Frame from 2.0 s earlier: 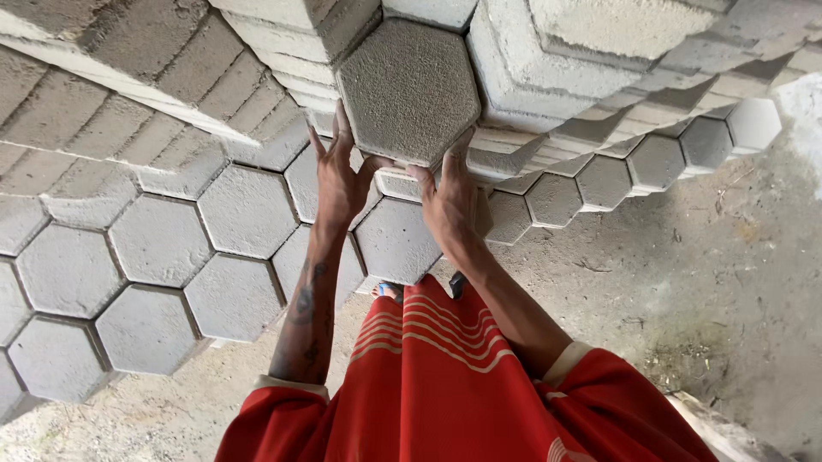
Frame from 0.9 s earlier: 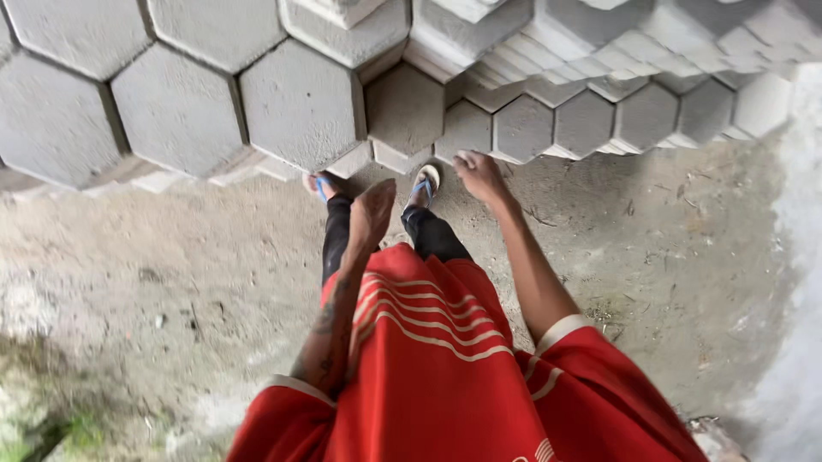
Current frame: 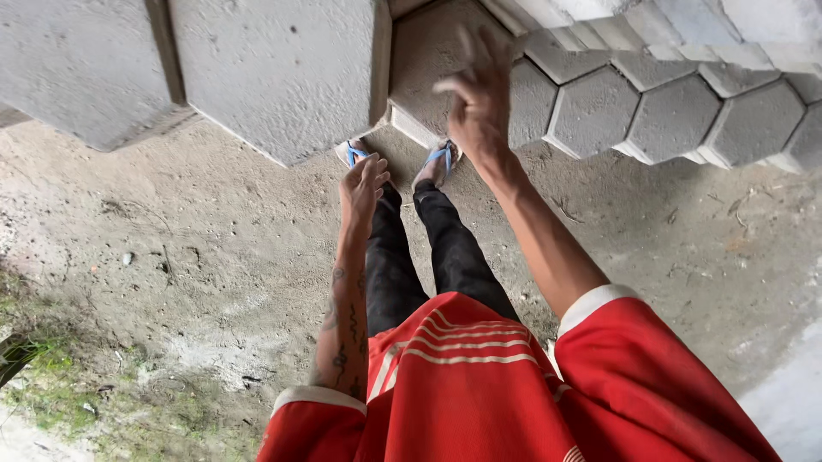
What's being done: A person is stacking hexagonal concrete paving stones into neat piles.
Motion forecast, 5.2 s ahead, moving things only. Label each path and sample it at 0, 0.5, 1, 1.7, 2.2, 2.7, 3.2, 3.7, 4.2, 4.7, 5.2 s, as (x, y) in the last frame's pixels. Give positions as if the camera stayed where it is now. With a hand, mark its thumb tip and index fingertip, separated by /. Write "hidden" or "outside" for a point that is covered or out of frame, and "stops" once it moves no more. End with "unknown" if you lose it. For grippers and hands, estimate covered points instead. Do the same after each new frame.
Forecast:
hexagonal concrete paver: (439, 69) (453, 74) (445, 114) (445, 123) (469, 250) hidden hidden hidden hidden hidden hidden
left hand: (374, 160)/(379, 155) (397, 154)/(396, 147) (422, 137)/(381, 110) (429, 156)/(392, 131) (422, 295)/(382, 235) unknown
right hand: (469, 79)/(437, 84) (483, 108)/(502, 97) (481, 129)/(515, 104) (476, 115)/(495, 87) (541, 325)/(574, 261) unknown

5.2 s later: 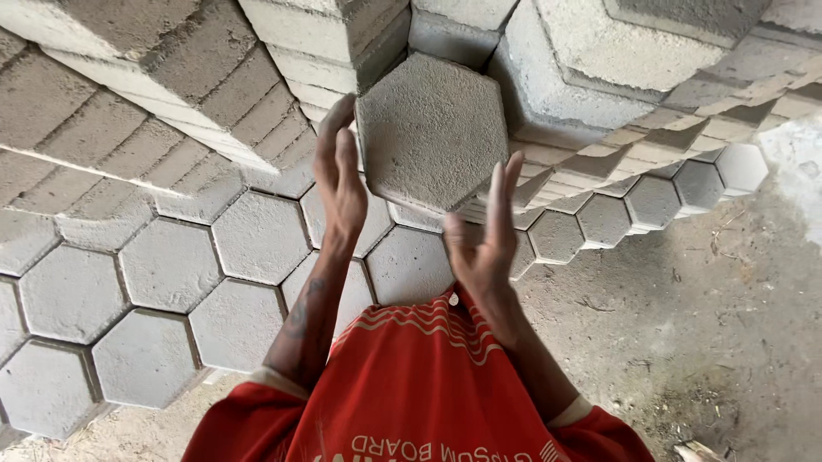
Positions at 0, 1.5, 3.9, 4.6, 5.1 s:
hexagonal concrete paver: (432, 132) (437, 86) (445, 110) (442, 101) (441, 125)
left hand: (342, 131)/(350, 96) (366, 135)/(382, 104) (349, 150)/(328, 112) (342, 149)/(324, 96) (298, 118)/(282, 90)
right hand: (449, 214)/(504, 167) (481, 144)/(462, 129) (497, 190)/(494, 152) (481, 183)/(464, 136) (481, 190)/(466, 145)

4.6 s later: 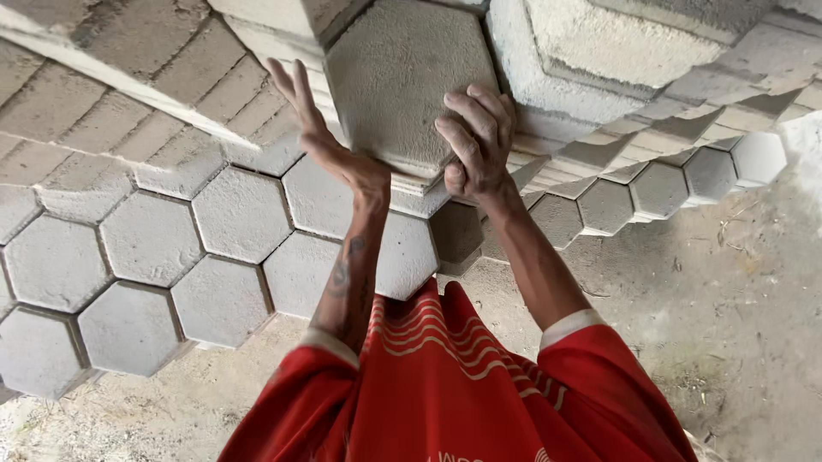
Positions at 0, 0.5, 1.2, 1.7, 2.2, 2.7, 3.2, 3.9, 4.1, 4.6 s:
hexagonal concrete paver: (411, 83) (412, 109) (402, 168) hidden hidden hidden hidden hidden hidden hidden
hexagonal concrete paver: (456, 231) (456, 231) (456, 231) (456, 231) (456, 231) (456, 231) (462, 249) stops
left hand: (300, 134)/(283, 73) (266, 94)/(234, 66) (385, 220)/(344, 164) (457, 286)/(466, 272) (468, 306)/(468, 302) (450, 276)/(447, 275) (446, 271)/(438, 271) stops
right hand: (453, 176)/(438, 122) (452, 183)/(439, 132) (449, 190)/(467, 154) (491, 258)/(484, 244) (508, 269)/(507, 265) (482, 218)/(481, 223) (487, 239)/(500, 231) (484, 275)/(501, 228) (481, 296)/(473, 259) (488, 289)/(474, 277)

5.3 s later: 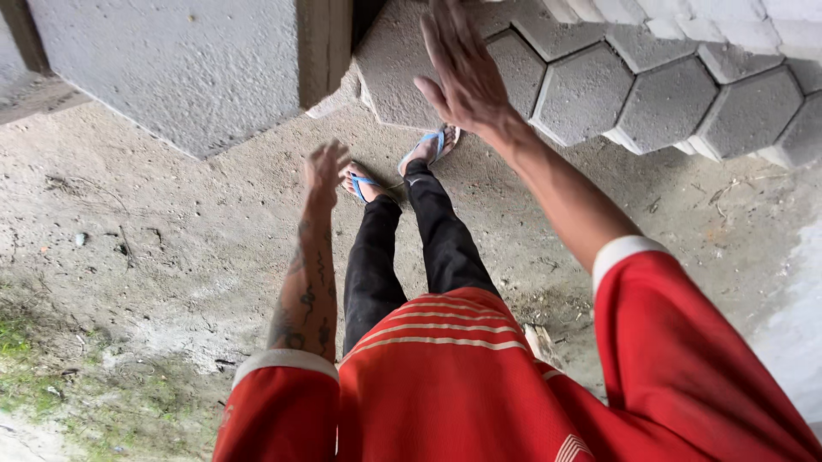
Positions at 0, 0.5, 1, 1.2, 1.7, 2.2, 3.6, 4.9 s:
hexagonal concrete paver: (411, 67) (411, 67) (411, 67) (418, 65) (418, 62) (427, 116) hidden hidden
left hand: (337, 140)/(344, 146) (321, 128)/(339, 124) (330, 104)/(343, 106) (361, 85)/(360, 86) (373, 88)/(367, 77) (398, 117)/(376, 111) unknown
right hand: (417, 82)/(424, 22) (404, 84)/(401, 34) (449, 167)/(450, 165) (486, 84)/(485, 81) (465, 75)/(468, 83) (452, 111)/(462, 105) unknown

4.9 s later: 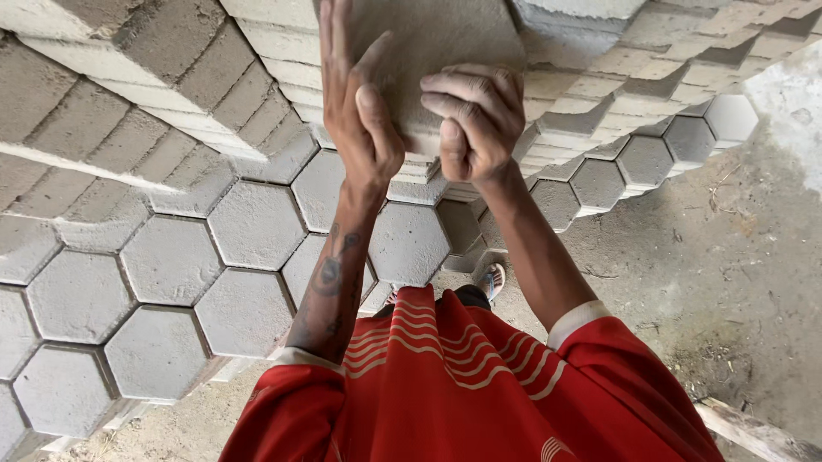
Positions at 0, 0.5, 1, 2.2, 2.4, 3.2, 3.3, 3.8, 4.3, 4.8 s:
hexagonal concrete paver: (434, 67) (406, 22) (422, 50) (408, 69) (403, 78) (409, 20) (400, 32) (410, 70) hidden hidden
left hand: (362, 93)/(390, 34) (318, 45)/outside (351, 67)/outside (330, 76)/(317, 26) (326, 98)/(314, 42) (314, 44)/(338, 5) (316, 59)/(330, 12) (424, 212)/(421, 184) (499, 284)/(500, 279) (474, 279)/(473, 279)
right hand: (449, 121)/(424, 100) (415, 83)/(394, 68) (442, 104)/(420, 94) (473, 115)/(449, 51) (481, 111)/(459, 55) (488, 33)/(452, 30) (491, 53)/(455, 35) (481, 170)/(494, 134) (566, 290)/(562, 285) (499, 242)/(500, 244)

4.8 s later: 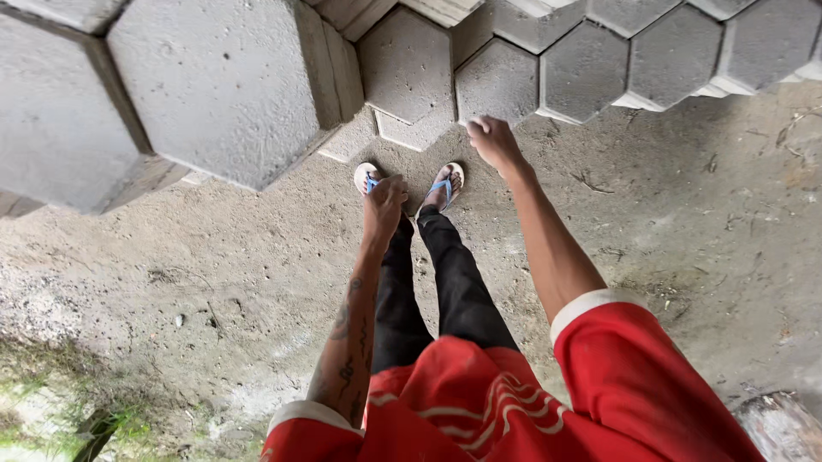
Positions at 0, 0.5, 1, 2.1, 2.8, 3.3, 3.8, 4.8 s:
hexagonal concrete paver: (406, 64) (406, 64) (405, 132) (422, 195) hidden hidden hidden hidden
left hand: (400, 182)/(404, 178) (375, 166)/(383, 167) (377, 144)/(357, 124) (398, 217)/(373, 193) unknown
right hand: (465, 128)/(468, 129) (452, 107)/(457, 110) (456, 148)/(467, 143) (461, 198)/(476, 166) unknown

